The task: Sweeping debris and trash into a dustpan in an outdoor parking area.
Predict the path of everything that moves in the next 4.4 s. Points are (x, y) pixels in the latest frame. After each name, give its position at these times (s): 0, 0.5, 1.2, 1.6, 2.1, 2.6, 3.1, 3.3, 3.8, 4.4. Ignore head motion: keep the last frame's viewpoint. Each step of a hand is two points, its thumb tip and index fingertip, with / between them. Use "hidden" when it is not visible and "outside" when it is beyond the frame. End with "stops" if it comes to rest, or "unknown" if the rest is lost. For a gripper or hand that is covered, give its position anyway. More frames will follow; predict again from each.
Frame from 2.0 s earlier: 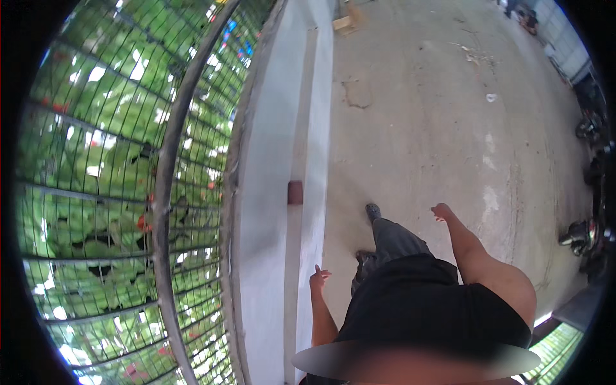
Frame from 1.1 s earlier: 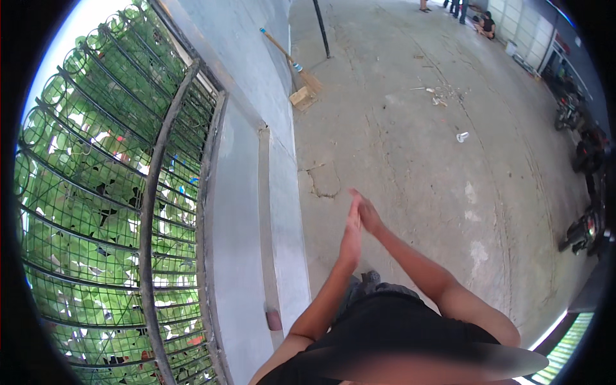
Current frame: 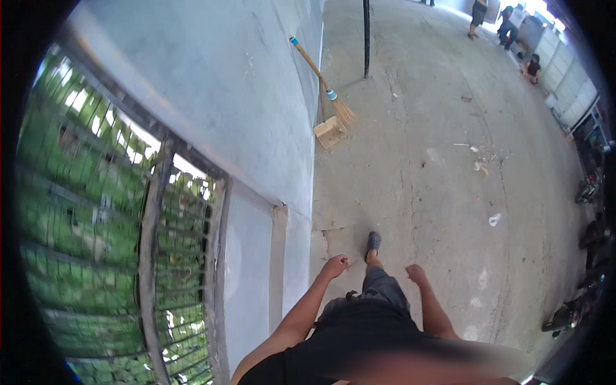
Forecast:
straw broom with blue-banded handle: (323, 82) (323, 82) (323, 82) (323, 82) (306, 80) (322, 77) (359, 77) (391, 70) (470, 96) (485, 209)
beige long-handled dustpan: (330, 132) (330, 132) (330, 132) (330, 132) (323, 130) (339, 129) (381, 144) (399, 159) (419, 180) (436, 193)
left hand: (349, 261)/(346, 259) (326, 204)/(323, 208) (307, 106)/(295, 106) (309, 90)/(301, 91) (311, 88)/(310, 92) (333, 85)/(330, 86) (371, 87)/(367, 88) (393, 106)/(388, 102) (423, 136)/(427, 138) (452, 163)/(453, 163)
right hand: (405, 269)/(407, 268) (421, 192)/(420, 195) (417, 203)/(418, 211) (416, 127)/(418, 134) (412, 156)/(414, 167) (394, 110)/(399, 115) (333, 43)/(336, 34) (356, 59)/(359, 60) (440, 103)/(445, 101) (478, 228)/(476, 236)

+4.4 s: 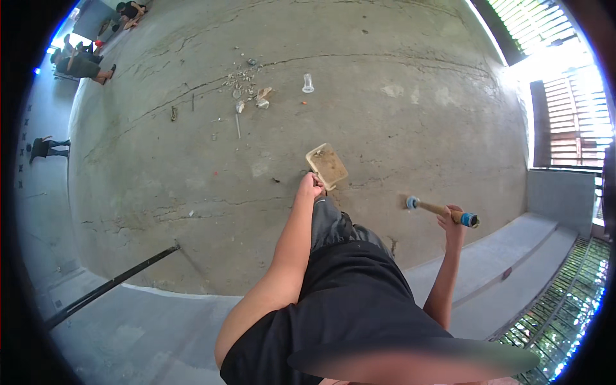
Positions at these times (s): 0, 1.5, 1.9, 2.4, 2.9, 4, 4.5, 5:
straw broom with blue-banded handle: (436, 209) (315, 6) (293, 19) (299, 20) (292, 45) (287, 61) (303, 88) (306, 158)
beige long-handled dustpan: (326, 166) (301, 121) (304, 128) (309, 123) (306, 131) (300, 158) (303, 191) (304, 196)
left hand: (316, 174)/(316, 173) (294, 117)/(297, 126) (300, 120)/(304, 129) (310, 111)/(313, 120) (306, 123)/(307, 130) (301, 174)/(304, 180) (302, 208)/(305, 211) (308, 202)/(309, 207)
right hand: (444, 209)/(447, 206) (342, 18)/(340, 14) (327, 31)/(321, 29) (332, 27)/(326, 23) (333, 48)/(326, 46) (320, 61)/(312, 56) (326, 73)/(329, 78) (353, 138)/(340, 129)

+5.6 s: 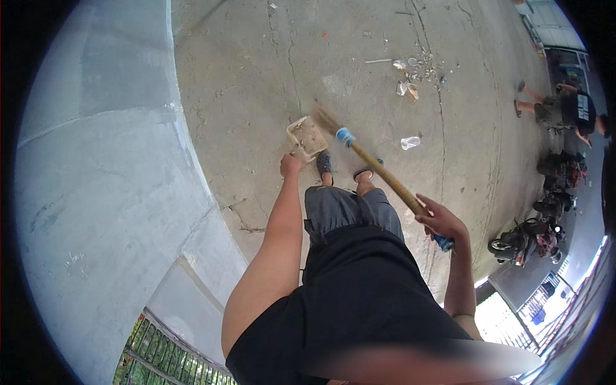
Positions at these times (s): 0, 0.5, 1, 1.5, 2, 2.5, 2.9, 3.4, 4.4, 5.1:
straw broom with blue-banded handle: (377, 168) (361, 154) (385, 174) (389, 160) (380, 189) (386, 162) (367, 194) (436, 174) (470, 135) (502, 126)
beige long-handled dustpan: (307, 137) (299, 134) (304, 142) (313, 143) (307, 152) (305, 154) (305, 152) (328, 141) (408, 99) (403, 93)
crumpled white paper: (401, 88) (401, 88) (401, 88) (401, 88) (401, 88) (401, 88) (401, 88) (401, 88) (405, 90) (354, 98)
crumpled tan wrapper: (413, 90) (413, 90) (413, 90) (413, 90) (413, 90) (413, 90) (413, 90) (413, 90) (412, 96) (350, 108)
left hand: (295, 153)/(291, 158) (294, 158)/(289, 163) (287, 158)/(284, 161) (294, 162)/(293, 169) (290, 166)/(290, 169) (290, 176)/(290, 180) (292, 171)/(294, 174) (303, 150)/(302, 156) (396, 110)/(389, 111) (385, 104)/(379, 108)
right hand: (418, 220)/(419, 197) (388, 196)/(389, 172) (409, 225)/(411, 203) (398, 202)/(403, 197) (404, 231)/(406, 223) (393, 202)/(396, 195) (401, 231)/(397, 218) (455, 226)/(459, 210) (482, 181)/(482, 168) (521, 173)/(518, 161)

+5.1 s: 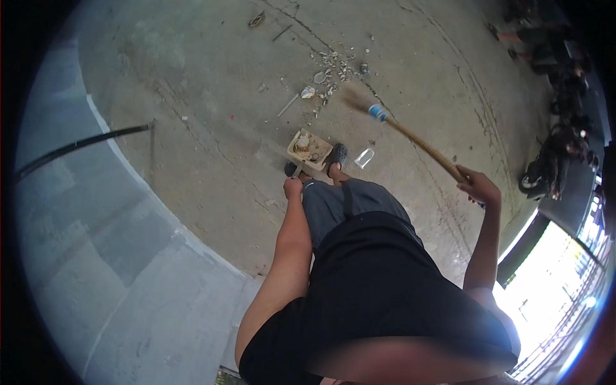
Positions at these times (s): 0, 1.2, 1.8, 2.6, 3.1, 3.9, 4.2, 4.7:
straw broom with blue-banded handle: (414, 138) (362, 179) (372, 145) (325, 219) (319, 187) (316, 170) (324, 150) (308, 186)
beige long-handled dustpan: (310, 149) (300, 152) (291, 166) (277, 187) (264, 193) (265, 192) (272, 182) (276, 177)
crumpled white plastic piece: (308, 92) (308, 92) (308, 92) (308, 92) (308, 92) (308, 92) (308, 92) (301, 130)
white drinking straw: (288, 106) (288, 106) (288, 106) (288, 106) (288, 106) (288, 106) (288, 106) (229, 178)
small dark packet: (364, 68) hidden (302, 165) (286, 191) (274, 194) (274, 196) (280, 188) (287, 189)
left hand: (295, 177)/(295, 180) (299, 174)/(297, 175) (287, 195)/(285, 195) (277, 207)/(277, 207) (276, 210)/(275, 210) (276, 205)/(277, 206) (284, 200)/(283, 201) (284, 197)/(284, 199)
right hand: (460, 191)/(458, 169) (415, 211)/(409, 190) (408, 192)/(408, 170) (375, 259)/(376, 235) (354, 222)/(354, 204) (363, 211)/(365, 187) (366, 181)/(365, 160) (370, 197)/(360, 177)

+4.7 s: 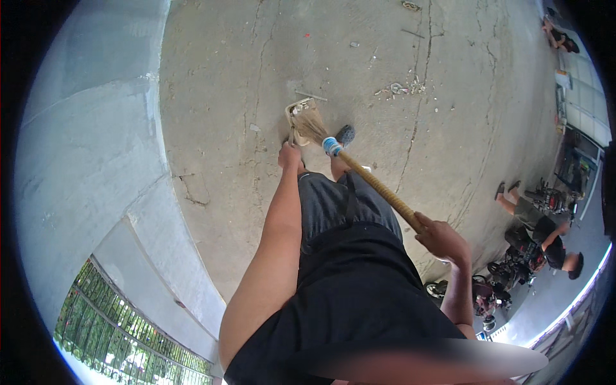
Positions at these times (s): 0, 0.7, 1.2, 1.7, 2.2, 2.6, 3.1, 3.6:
straw broom with blue-banded handle: (368, 177) (364, 137) (321, 216) (331, 191) (315, 236) (370, 213) (419, 169) (461, 161)
beige long-handled dustpan: (303, 121) (295, 140) (281, 159) (275, 162) (276, 164) (292, 160) (323, 140) (361, 119)
crumpled white plastic piece: (341, 103) (291, 131) (288, 135) (285, 139) (283, 140) (287, 114) stops
small dark packet: (300, 139) (302, 147) (292, 159) (282, 170) (281, 175) (297, 170) (329, 150) (364, 130)
left hand: (294, 144)/(289, 144) (280, 179)/(279, 180) (279, 183)/(278, 184) (278, 185)/(277, 186) (280, 183)/(279, 183) (282, 184)/(278, 178) (299, 169)/(296, 167) (339, 136)/(332, 134)
right hand: (419, 237)/(419, 214) (401, 191)/(401, 171) (363, 263)/(364, 243) (355, 241)/(363, 222) (345, 290)/(353, 269) (383, 267)/(388, 262) (432, 220)/(436, 213) (456, 205)/(461, 197)

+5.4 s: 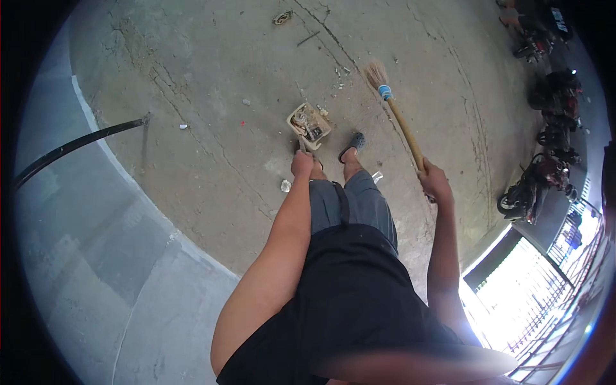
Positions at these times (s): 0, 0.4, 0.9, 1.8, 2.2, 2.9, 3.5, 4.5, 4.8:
straw broom with blue-banded handle: (403, 125) (366, 172) (416, 160) (443, 143) (430, 179) (463, 146) (430, 174) (422, 172) (431, 142)
beige long-handled dustpan: (309, 125) (303, 131) (315, 132) (357, 141) (354, 140) (351, 149) (348, 150) (345, 157) (345, 157)
small dark packet: (316, 133) (321, 136) (327, 140) (378, 147) (374, 151) (368, 157) hidden hidden (372, 178)
left hand: (310, 153)/(303, 154) (308, 154)/(301, 156) (312, 158)/(307, 160) (347, 169)/(343, 172) (342, 169)/(338, 171) (338, 181)/(334, 182) (341, 176)/(336, 177) (326, 192)/(316, 195) outside
right hand: (421, 177)/(424, 162) (399, 217)/(397, 199) (453, 212)/(455, 194) (468, 183)/(465, 171) (470, 210)/(464, 192) (477, 183)/(480, 179) (474, 201)/(469, 186) (470, 191)/(460, 173) (471, 168)/(465, 150)

